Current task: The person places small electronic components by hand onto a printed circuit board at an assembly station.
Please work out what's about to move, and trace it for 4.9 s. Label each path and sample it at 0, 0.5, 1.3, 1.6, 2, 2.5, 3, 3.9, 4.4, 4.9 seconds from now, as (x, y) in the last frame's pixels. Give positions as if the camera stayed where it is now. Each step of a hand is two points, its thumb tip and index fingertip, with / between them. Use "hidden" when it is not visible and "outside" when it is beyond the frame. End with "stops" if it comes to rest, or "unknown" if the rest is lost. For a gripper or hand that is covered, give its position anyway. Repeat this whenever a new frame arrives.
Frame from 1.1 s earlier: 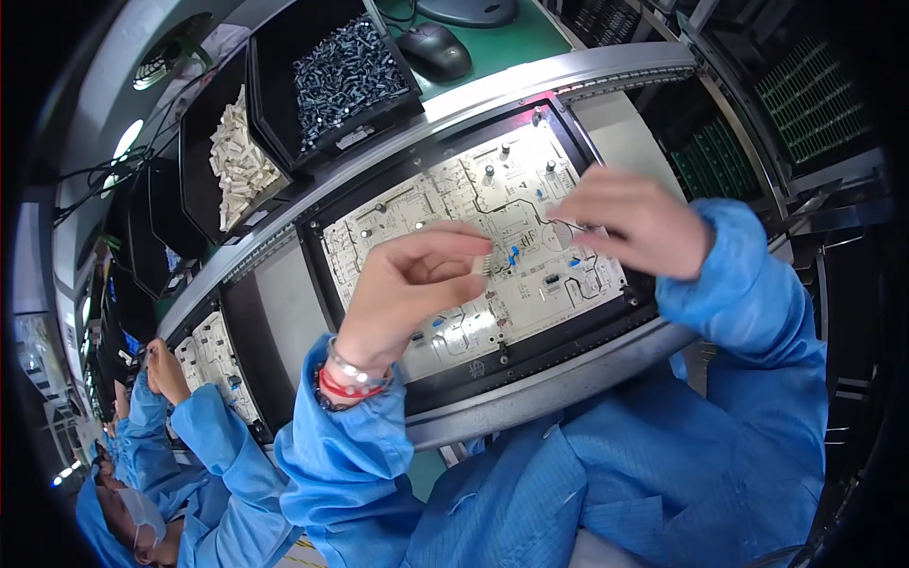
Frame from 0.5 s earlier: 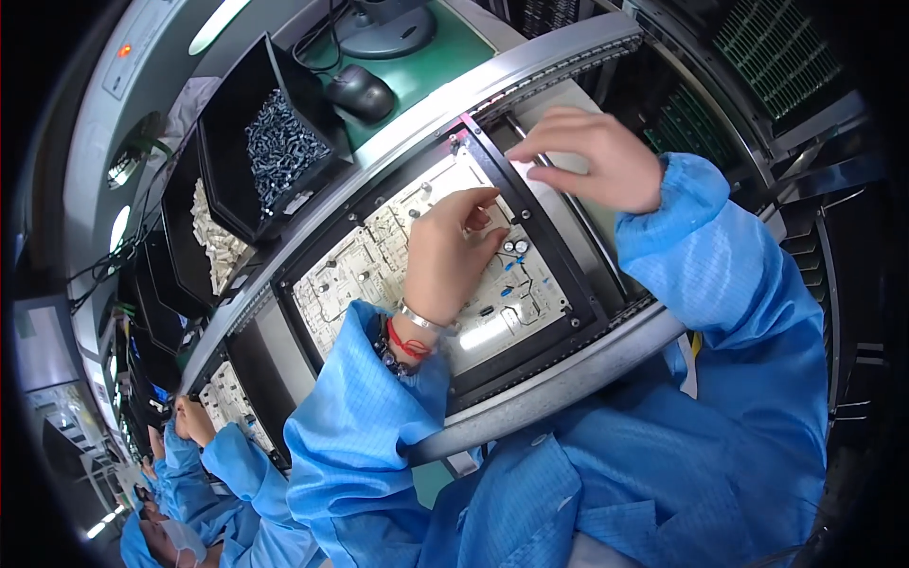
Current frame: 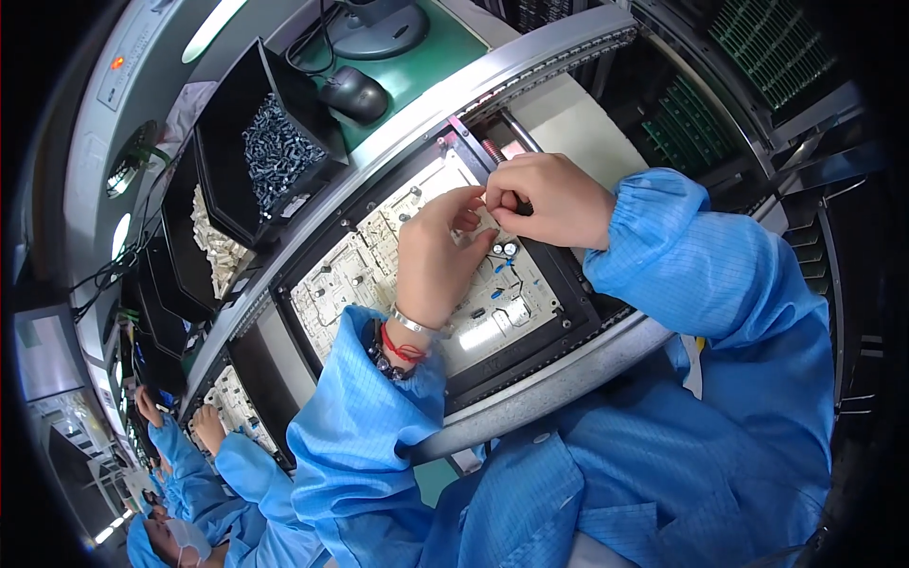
circuit board in black carrier tray: (423, 273) (423, 273) (456, 205) (404, 291) (372, 309) (344, 380) (355, 365) stops
left hand: (488, 235)/(482, 192) (587, 155)/(587, 142) (609, 133)/(585, 120) (525, 354)/(496, 330) (442, 458)/(431, 443) (502, 365)/(490, 357) (669, 450)/(645, 449) unknown
right hand: (501, 214)/(502, 205) (598, 136)/(580, 122) (588, 92)/(576, 79) (527, 152)/(514, 131) (471, 185)/(460, 159) (450, 207)/(435, 175) (567, 92)/(555, 92) (605, 102)/(586, 101) (535, 140)/(521, 137) unknown

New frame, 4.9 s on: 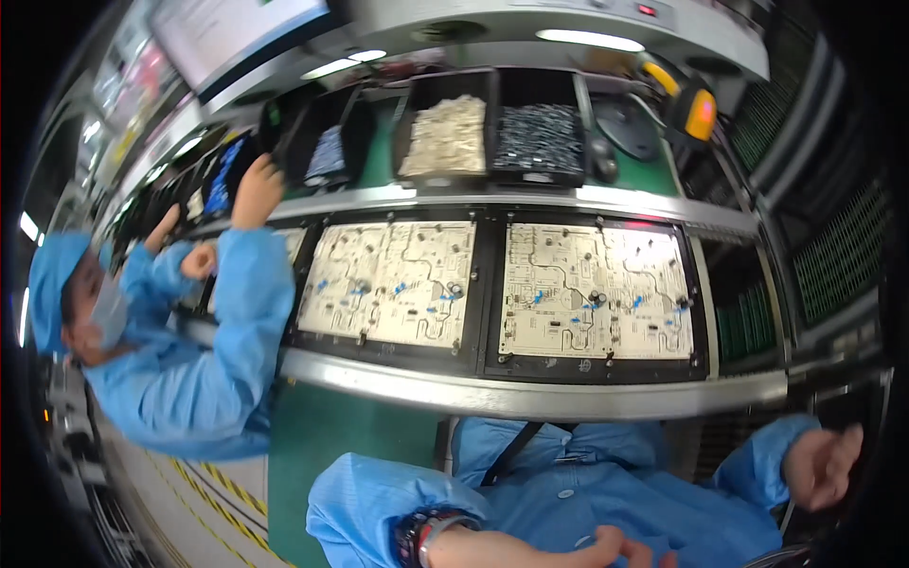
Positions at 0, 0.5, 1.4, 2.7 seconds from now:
left hand: (621, 561)/(661, 562) (496, 486)/(513, 464) (591, 443)/(628, 409) (579, 390)/(636, 384)
right hand: (808, 501)/(830, 468) (738, 345)/(732, 347) unknown

